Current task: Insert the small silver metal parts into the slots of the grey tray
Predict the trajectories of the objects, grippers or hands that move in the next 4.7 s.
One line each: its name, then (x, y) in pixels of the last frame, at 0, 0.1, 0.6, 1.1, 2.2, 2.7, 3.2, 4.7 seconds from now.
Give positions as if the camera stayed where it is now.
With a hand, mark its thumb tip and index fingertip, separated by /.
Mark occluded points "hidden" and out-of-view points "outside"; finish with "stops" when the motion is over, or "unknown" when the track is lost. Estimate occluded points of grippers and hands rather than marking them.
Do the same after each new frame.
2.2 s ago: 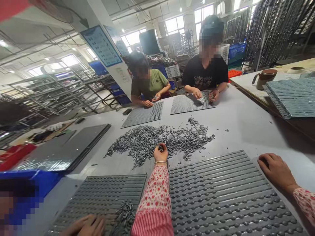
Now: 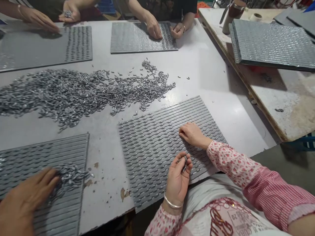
handful of small silver metal parts: (185, 165) (184, 163) (183, 164) (184, 162) (189, 162) (188, 166) (184, 163) (190, 160)
left hand: (185, 158)/(183, 154) (185, 157)/(183, 153) (183, 153)/(181, 153) (182, 152)/(183, 151) (188, 155)/(189, 153) (188, 156)/(188, 155) (181, 152)/(183, 152) (188, 153)/(187, 151)
right hand: (180, 133)/(181, 134) (180, 133)/(181, 134) (186, 156)/(186, 154) (186, 148)/(188, 149) (185, 130)/(185, 131) (180, 134)/(184, 133) (180, 134)/(184, 133) (188, 131)/(190, 131)

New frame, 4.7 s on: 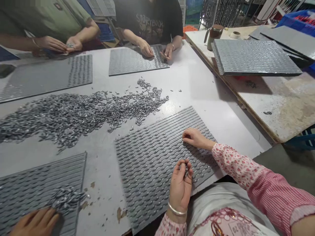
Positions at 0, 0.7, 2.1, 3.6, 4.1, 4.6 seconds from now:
handful of small silver metal parts: (186, 171) (184, 170) (186, 176) (192, 168) (192, 164) (193, 163)
left hand: (184, 164)/(183, 162) (182, 161)/(184, 157) (186, 167)/(185, 164) (191, 157)/(190, 157) (190, 157)/(191, 154) (192, 155)/(193, 153)
right hand: (184, 141)/(185, 142) (190, 140)/(191, 140) (181, 140)/(182, 139) (195, 159)/(194, 157) (195, 134)/(196, 135) (199, 134)/(197, 134)

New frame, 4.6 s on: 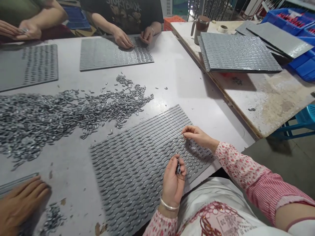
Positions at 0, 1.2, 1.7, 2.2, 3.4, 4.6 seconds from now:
right hand: (185, 136)/(183, 136) (184, 145)/(183, 145) (185, 131)/(185, 133) (184, 134)/(185, 135) (189, 129)/(188, 130) (193, 126)/(194, 126)

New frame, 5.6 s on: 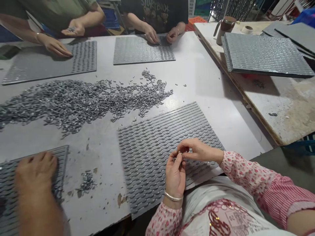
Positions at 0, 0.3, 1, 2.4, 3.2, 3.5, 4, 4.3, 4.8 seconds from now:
handful of small silver metal parts: (180, 164) (178, 164) (183, 166) (184, 163) (185, 164) (184, 166) (185, 161) (185, 160) (187, 162)
left hand: (181, 154)/(178, 152) (175, 157)/(176, 152) (181, 160)/(180, 157) (183, 158)/(183, 153) (182, 153)/(183, 152) (184, 155)/(185, 153) (182, 156)/(184, 151) (177, 153)/(183, 146) (185, 154)/(187, 153)
right hand: (182, 156)/(178, 155) (180, 140)/(177, 140) (174, 136)/(177, 135) (182, 133)/(184, 134) (187, 148)/(186, 148) (188, 130)/(186, 131) (185, 132)/(185, 133) (185, 156)/(183, 154) (194, 128)/(193, 128)

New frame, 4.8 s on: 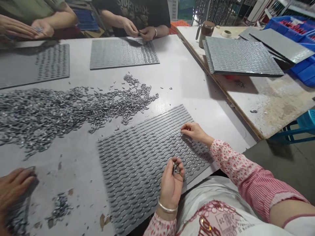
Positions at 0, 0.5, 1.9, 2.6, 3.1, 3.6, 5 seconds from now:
handful of small silver metal parts: (176, 168) (179, 169) (180, 165) (180, 167) (182, 164) (182, 163) (180, 162)
left hand: (173, 161)/(176, 158) (176, 162)/(176, 159) (179, 156)/(179, 156) (180, 157)/(179, 156) (180, 155)/(181, 153) (180, 159)/(181, 153) (175, 155)/(180, 151)
right hand: (182, 132)/(181, 131) (178, 132)/(179, 132) (180, 159)/(182, 158) (182, 129)/(184, 129) (183, 153)/(183, 153) (190, 125)/(187, 126) (181, 155)/(182, 154)

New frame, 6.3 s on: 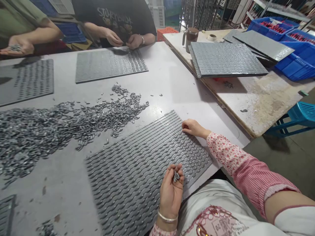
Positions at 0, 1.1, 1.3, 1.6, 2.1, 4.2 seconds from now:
left hand: (174, 170)/(174, 166) (176, 166)/(176, 162) (177, 164)/(177, 163) (177, 164)/(178, 160) (176, 168)/(176, 164) unknown
right hand: (183, 130)/(182, 128) (182, 140)/(182, 139) (182, 165)/(179, 161) (181, 155)/(180, 154) (187, 128)/(188, 128) unknown

